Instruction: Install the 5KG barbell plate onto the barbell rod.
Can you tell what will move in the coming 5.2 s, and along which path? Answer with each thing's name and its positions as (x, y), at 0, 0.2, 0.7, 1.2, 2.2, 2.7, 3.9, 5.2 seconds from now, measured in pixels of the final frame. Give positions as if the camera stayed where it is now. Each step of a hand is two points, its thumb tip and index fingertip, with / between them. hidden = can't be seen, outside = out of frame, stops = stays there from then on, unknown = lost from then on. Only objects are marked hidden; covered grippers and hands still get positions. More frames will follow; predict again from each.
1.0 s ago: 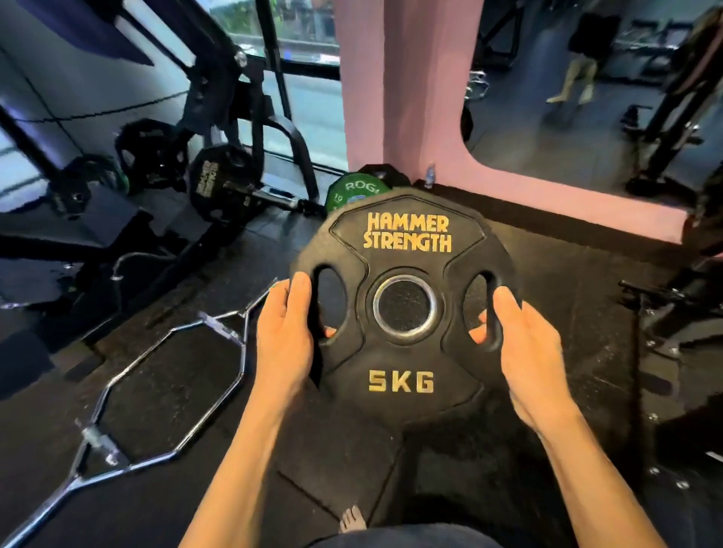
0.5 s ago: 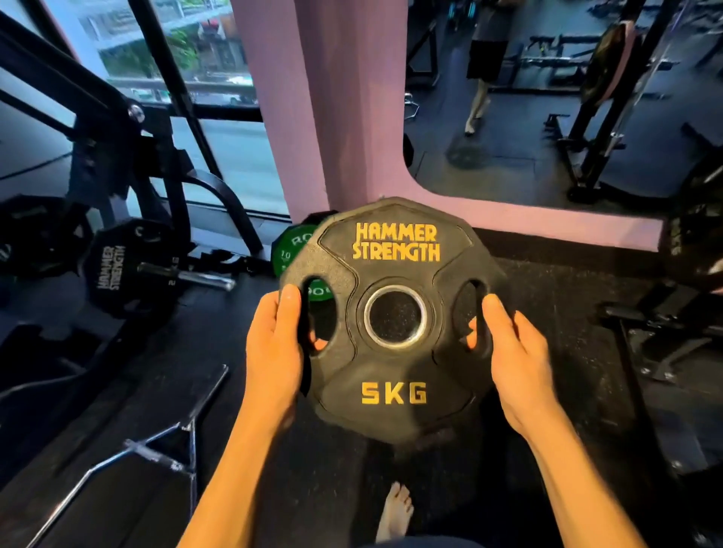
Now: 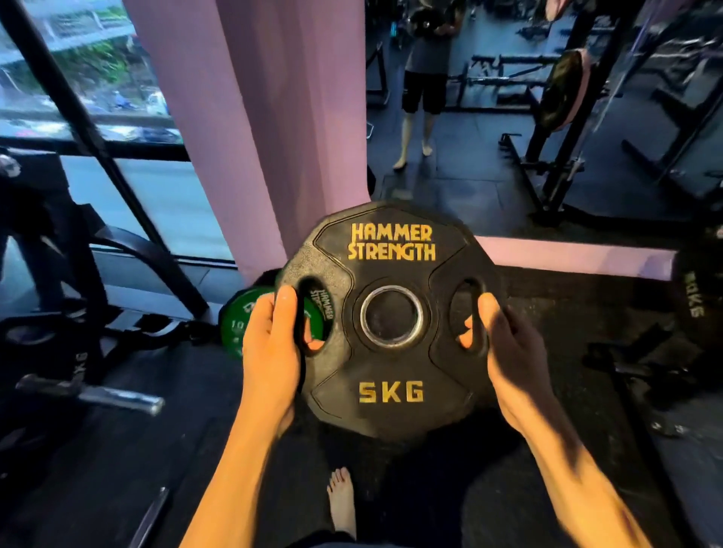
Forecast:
black 5KG Hammer Strength weight plate: (391, 318) (387, 230) (469, 149) (571, 121) outside outside outside outside
left hand: (288, 284)/(297, 318) (314, 196)/(326, 213) (427, 116)/(427, 135) (541, 87)/(537, 108) outside outside outside outside
right hand: (484, 297)/(461, 316) (462, 222)/(446, 244) (531, 144)/(515, 169) (629, 127)/(608, 158) outside outside outside outside

